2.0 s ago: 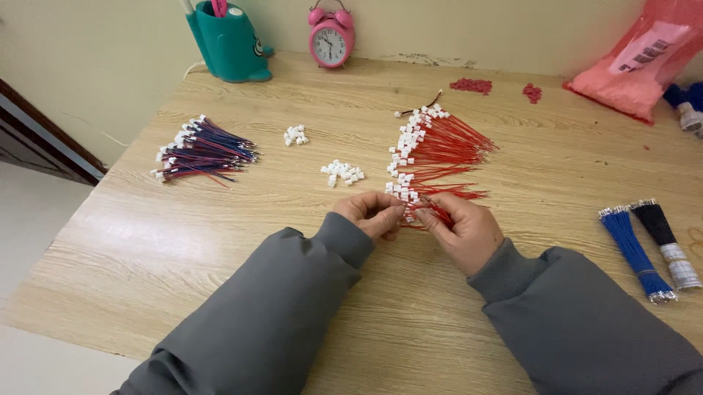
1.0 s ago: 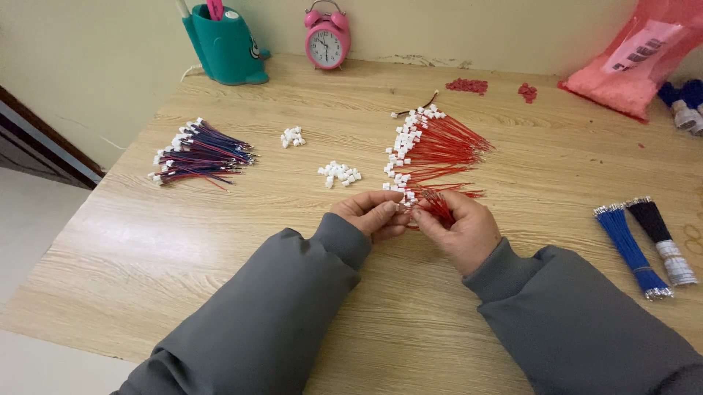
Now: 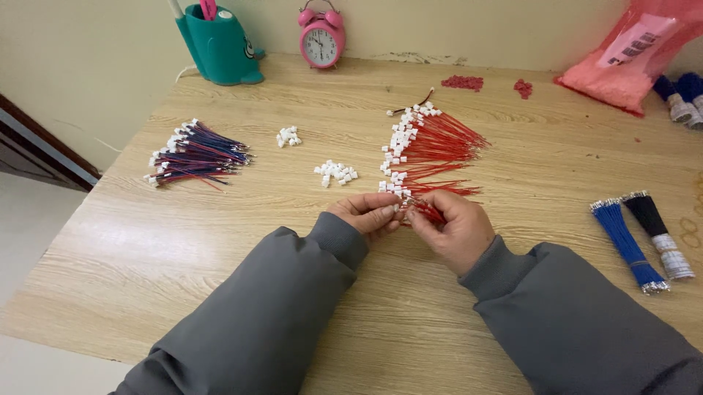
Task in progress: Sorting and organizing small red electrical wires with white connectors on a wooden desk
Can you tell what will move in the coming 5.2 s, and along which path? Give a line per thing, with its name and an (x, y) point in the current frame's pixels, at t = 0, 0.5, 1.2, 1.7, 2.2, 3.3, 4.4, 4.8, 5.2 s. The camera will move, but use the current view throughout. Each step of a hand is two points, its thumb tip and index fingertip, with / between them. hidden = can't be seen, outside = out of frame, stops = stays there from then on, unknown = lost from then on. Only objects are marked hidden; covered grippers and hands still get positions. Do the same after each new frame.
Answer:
bundle of red wires: (426, 211) (423, 218) (466, 190) (487, 179) (440, 211) (432, 212) (422, 217) (467, 187) (451, 189)
small white connector: (397, 207) (401, 208) (392, 220) (388, 223) hidden hidden hidden hidden hidden
left hand: (392, 208)/(395, 198) (395, 211)/(396, 202) (391, 215)/(396, 208) (372, 192)/(372, 179) (332, 183)/(329, 177) (391, 205)/(393, 192) (398, 212)/(399, 202) (379, 200)/(381, 184) (337, 183)/(329, 172)
right hand: (411, 214)/(412, 209) (408, 220)/(408, 212) (444, 180)/(437, 178) (468, 167)/(465, 164) (419, 209)/(419, 204) (411, 215)/(415, 209) (412, 221)/(413, 214) (450, 176)/(444, 185) (436, 188)/(435, 193)

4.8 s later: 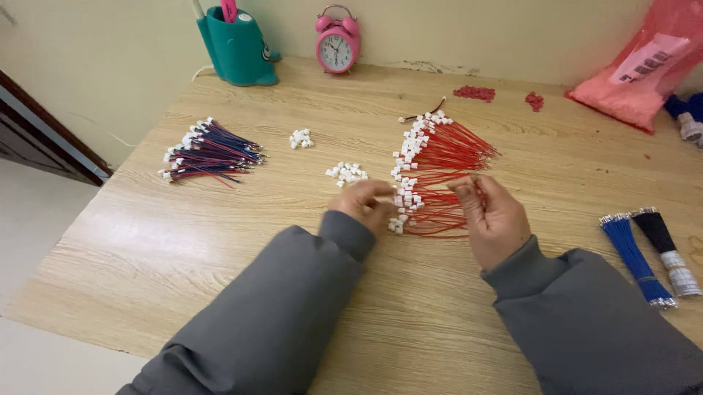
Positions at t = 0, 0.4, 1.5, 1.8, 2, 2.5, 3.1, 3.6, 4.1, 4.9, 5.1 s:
bundle of red wires: (479, 193) (461, 194) (494, 178) (447, 207) (448, 208) (452, 206) (449, 207) (445, 211) (440, 211) (455, 187) (448, 193)
left hand: (388, 202)/(391, 187) (347, 184)/(339, 172) (428, 219)/(433, 210) (415, 204)/(420, 191) (415, 206)/(419, 192) (416, 205)/(418, 192) (418, 206)/(418, 195) (415, 208)/(413, 198) (422, 210)/(422, 198) (334, 175)/(329, 159) (331, 174)/(327, 167)
right hand: (463, 181)/(455, 190) (447, 192)/(445, 198) (479, 177)/(471, 187) (431, 207)/(428, 207) (428, 208)/(427, 207) (434, 207)/(432, 206) (433, 208)/(437, 212) (432, 215)/(439, 213) (429, 216)/(431, 214) (449, 195)/(447, 205) (440, 199)/(437, 205)

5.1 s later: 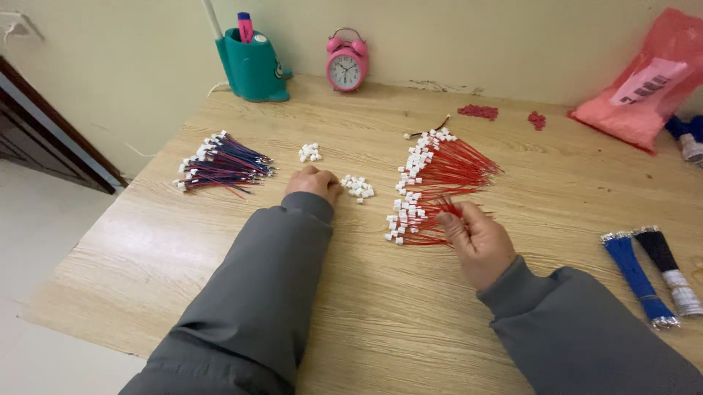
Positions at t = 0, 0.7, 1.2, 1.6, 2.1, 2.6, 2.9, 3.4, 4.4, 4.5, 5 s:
bundle of red wires: (450, 208) (436, 221) (450, 221) (451, 223) (453, 225) (442, 229) (449, 215) (459, 210) (446, 223) stops
left hand: (337, 188)/(334, 182) (418, 221)/(418, 218) (411, 217)/(413, 205) (407, 212)/(414, 210) (408, 215)/(416, 217) (416, 220)/(419, 223) (402, 211)/(398, 196) (362, 203)/(359, 197) (407, 217)/(407, 213) (406, 217)/(406, 213) (409, 219)/(412, 215)
right hand: (443, 215)/(440, 220) (429, 223)/(428, 225) (432, 221)/(432, 220) (432, 223)/(435, 220) (434, 223)/(438, 222) (430, 233)/(432, 227) (441, 221)/(441, 219) (449, 210)/(446, 212) (437, 225)/(436, 226) (437, 224)/(436, 227) (430, 227)/(433, 224)

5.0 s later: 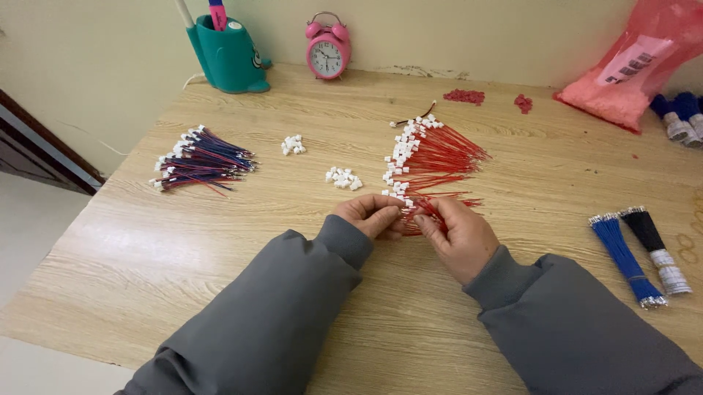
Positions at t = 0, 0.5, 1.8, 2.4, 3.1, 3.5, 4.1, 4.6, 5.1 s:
bundle of red wires: (433, 214) (433, 216) (429, 221) (429, 220) (428, 217) (460, 192) (439, 201) (430, 206) (424, 215)
left hand: (397, 209)/(400, 205) (396, 211)/(403, 207) (398, 216)/(405, 212) (397, 211)/(402, 207) (402, 218)/(405, 211) (396, 218)/(398, 210) (342, 196)/(362, 184) (358, 200)/(354, 194) (398, 215)/(399, 210)
right hand: (418, 217)/(421, 214) (419, 217)/(423, 219) (417, 224)/(419, 220) (413, 221)/(418, 221) (416, 221)/(417, 220) (449, 193)/(442, 194) (436, 205)/(434, 209) (425, 212)/(423, 216) (416, 216)/(416, 222)

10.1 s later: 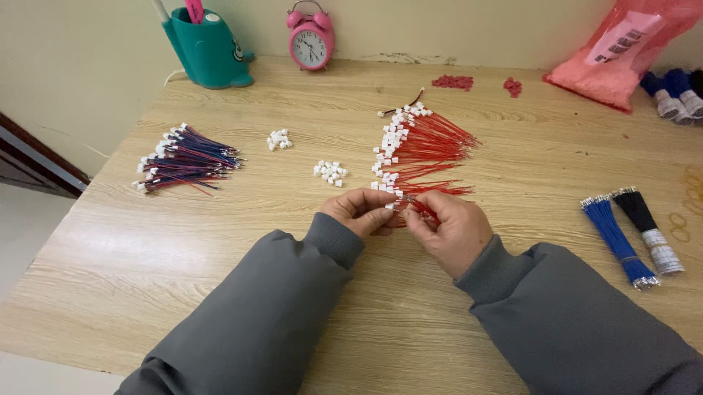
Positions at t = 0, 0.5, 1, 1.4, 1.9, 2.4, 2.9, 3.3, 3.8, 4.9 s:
bundle of red wires: (424, 211) (424, 211) (422, 212) (422, 210) (421, 211) (507, 151) (440, 207) (423, 204) (419, 210) (426, 212)
left hand: (391, 211)/(393, 198) (392, 212)/(392, 199) (395, 214)/(396, 202) (396, 211)/(397, 199) (402, 212)/(403, 198) (391, 208)/(396, 201) (342, 188)/(346, 177) (351, 188)/(348, 180) (400, 209)/(399, 201) (384, 200)/(394, 200)
right hand: (407, 212)/(413, 212) (407, 213)/(414, 213) (407, 214)/(412, 215) (406, 210)/(410, 213) (405, 211)/(408, 210) (487, 147)/(471, 154) (420, 202)/(408, 205) (415, 204)/(405, 207) (404, 211)/(402, 213) (407, 213)/(408, 212)

